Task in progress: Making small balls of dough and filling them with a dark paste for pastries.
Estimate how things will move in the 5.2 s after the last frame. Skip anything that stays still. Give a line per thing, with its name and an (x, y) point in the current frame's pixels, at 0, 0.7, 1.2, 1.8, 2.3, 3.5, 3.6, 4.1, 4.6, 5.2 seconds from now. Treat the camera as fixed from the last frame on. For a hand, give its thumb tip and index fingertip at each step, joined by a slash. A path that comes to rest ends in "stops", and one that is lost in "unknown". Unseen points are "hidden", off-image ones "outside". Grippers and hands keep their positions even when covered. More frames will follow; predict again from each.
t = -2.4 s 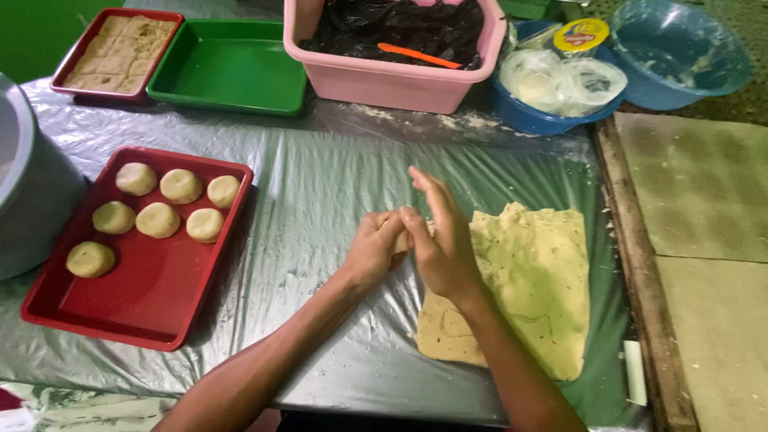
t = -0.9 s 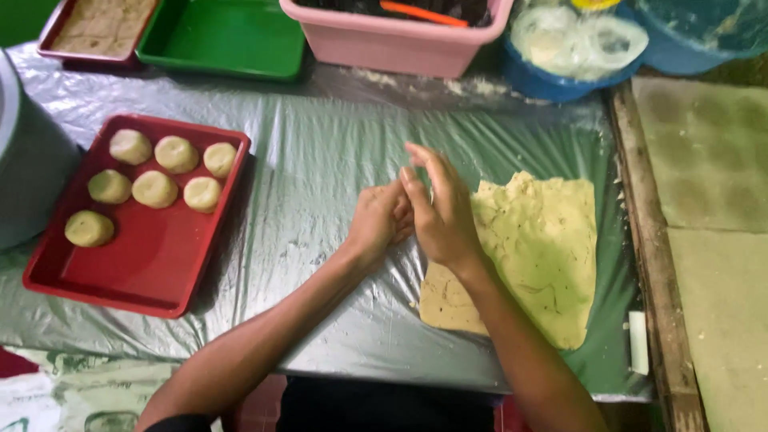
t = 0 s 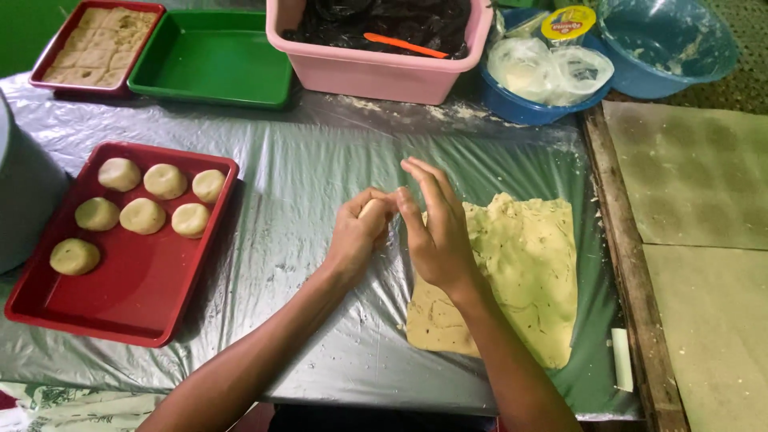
small dough ball: (389, 216) (370, 220) hidden hidden (361, 224) (351, 214) (350, 214) hidden hidden (358, 227)
left hand: (389, 204)/(397, 211) (395, 205)/(396, 188) (376, 185)/(386, 213) (337, 180)/(401, 180) (335, 182)/(385, 169) (375, 187)/(366, 233) (377, 189)/(362, 233) (341, 183)/(407, 199) (338, 185)/(404, 187) (347, 196)/(384, 177)
right hand: (401, 192)/(398, 165) (381, 208)/(377, 184) (371, 215)/(375, 177) (440, 182)/(421, 235) (360, 230)/(350, 190) (385, 223)/(381, 182) (383, 222)/(379, 183) (354, 230)/(358, 204) (464, 183)/(435, 243) (346, 250)/(357, 186)

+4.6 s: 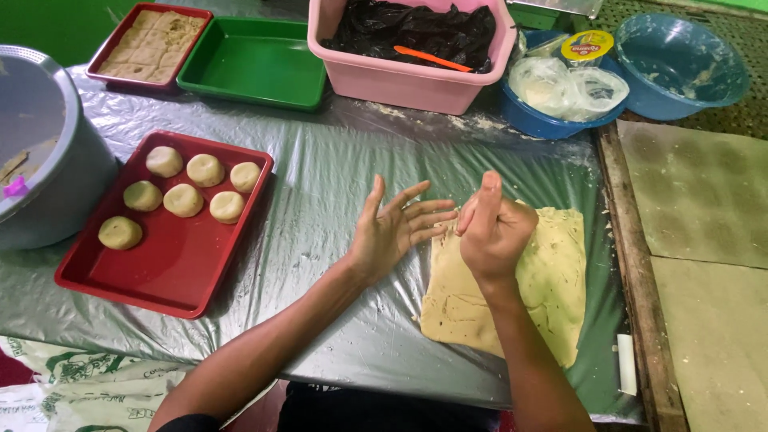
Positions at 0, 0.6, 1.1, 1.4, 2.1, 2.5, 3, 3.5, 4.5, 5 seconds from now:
small dough ball: hidden (389, 215) (404, 221) (401, 219) (393, 216) (410, 216) (409, 215) (403, 209) (384, 209) (387, 205)
left hand: (372, 175)/(433, 182) (381, 185)/(415, 171) (412, 191)/(409, 222) (410, 188)/(410, 224) (394, 190)/(415, 206) (414, 197)/(433, 201) (421, 210)/(429, 202) (421, 216)/(427, 202) (423, 202)/(399, 220) (419, 204)/(406, 212)
right hand: (497, 177)/(463, 233) (379, 234)/(391, 177) (393, 233)/(410, 189) (401, 242)/(408, 169) (404, 220)/(422, 161) (416, 208)/(420, 168) (393, 242)/(405, 186) (398, 228)/(393, 193) (435, 199)/(431, 169) (415, 203)/(409, 183)

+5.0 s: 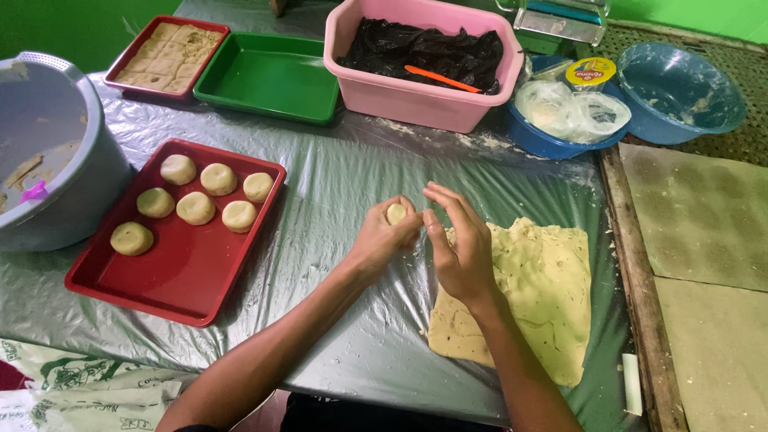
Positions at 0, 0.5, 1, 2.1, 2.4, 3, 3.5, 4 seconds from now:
small dough ball: (397, 215) (402, 213) (407, 216) (403, 217) (405, 220) (405, 221) (420, 236) (437, 254)
left hand: (429, 215)/(415, 223) (415, 226)/(425, 197) (420, 221)/(428, 194) (406, 211)/(417, 187) (412, 209)/(424, 193) (415, 222)/(429, 197) (409, 184)/(389, 231) (399, 197)/(466, 235)
right hand: (428, 214)/(421, 195) (431, 214)/(425, 193) (431, 212)/(427, 192) (421, 216)/(426, 189) (418, 220)/(422, 191) (418, 220)/(418, 192) (413, 223)/(409, 199) (417, 227)/(410, 234)

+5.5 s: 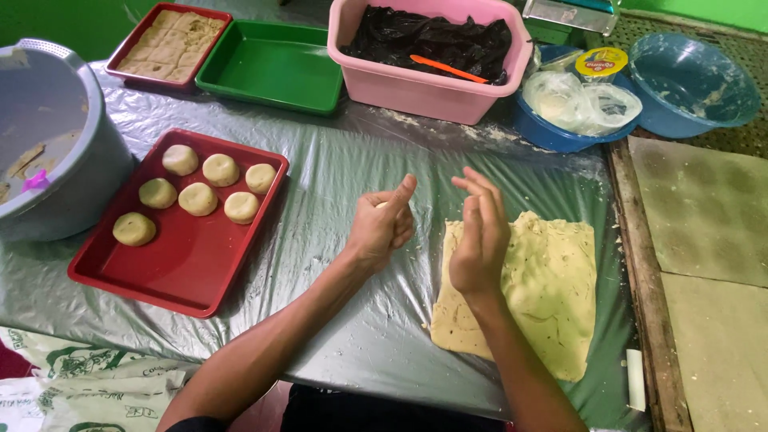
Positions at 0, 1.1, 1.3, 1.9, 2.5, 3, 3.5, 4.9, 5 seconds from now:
small dough ball: (383, 208) hidden hidden (469, 222) (397, 231) (390, 204) hidden (415, 226) (410, 223)
left hand: (409, 175)/(398, 223) (386, 173)/(464, 210) (397, 181)/(473, 225) (418, 192)/(447, 188) (406, 200)/(438, 182) (421, 193)/(413, 211) (407, 178)/(401, 231) (407, 195)/(441, 202) (393, 187)/(438, 194)
right hand: (471, 201)/(451, 179) (418, 217)/(423, 203) (452, 205)/(455, 228) (481, 183)/(456, 206) (388, 237)/(384, 188) (424, 232)/(447, 169) (416, 224)/(422, 188) (406, 242)/(407, 197) (396, 239)/(402, 190)

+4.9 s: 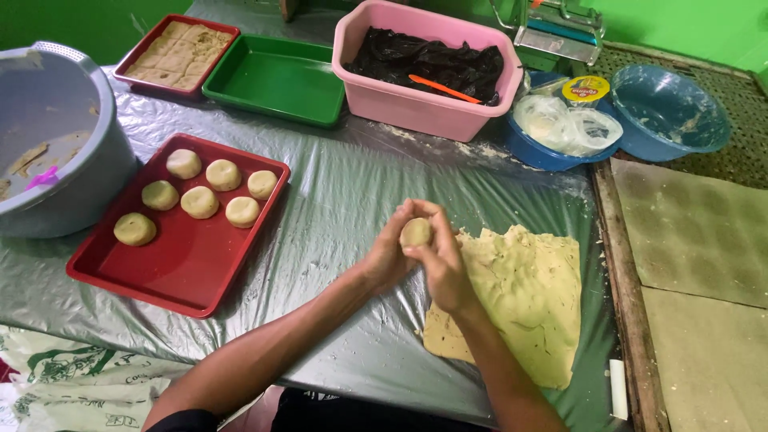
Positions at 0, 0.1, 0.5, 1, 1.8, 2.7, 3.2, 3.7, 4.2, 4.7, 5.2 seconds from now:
left hand: (408, 202)/(440, 210) (395, 194)/(438, 202) (408, 202)/(432, 212) (434, 211)/(437, 218) (423, 202)/(415, 241) (430, 219)/(424, 245) (429, 216)/(432, 235) (403, 205)/(425, 223) (431, 208)/(444, 211) (430, 224)/(446, 214) (422, 224)/(438, 204)
right hand: (406, 246)/(409, 204) (397, 243)/(404, 197) (400, 230)/(412, 197) (430, 215)/(441, 184) (496, 235)/(494, 233) (501, 233)/(497, 234) (486, 210)/(482, 209) (413, 228)/(405, 216) (434, 224)/(425, 207) (454, 209)/(454, 190) (445, 213)/(449, 191)

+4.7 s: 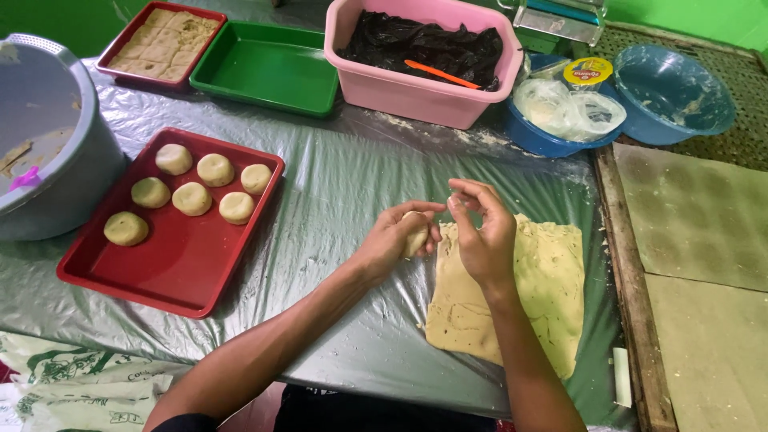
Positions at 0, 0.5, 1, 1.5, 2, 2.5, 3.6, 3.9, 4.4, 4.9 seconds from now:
small dough ball: (415, 233) (413, 229) (416, 232) (412, 224) (413, 226) (414, 224) hidden hidden hidden (474, 225)
left hand: (424, 217)/(440, 206) (416, 217)/(432, 196) (419, 220)/(434, 200) (417, 226)/(424, 193) (416, 224)/(422, 192) (421, 223)/(418, 184) (402, 174)/(385, 223) (390, 176)/(385, 220) (378, 181)/(459, 214) (439, 208)/(454, 221)
right hand: (449, 201)/(448, 182) (439, 205)/(443, 183) (438, 208)/(442, 184) (437, 210)/(441, 185) (432, 212)/(437, 185) (433, 213)/(437, 186) (414, 221)/(416, 194) (404, 230)/(409, 195) (421, 217)/(421, 206) (445, 199)/(443, 201)

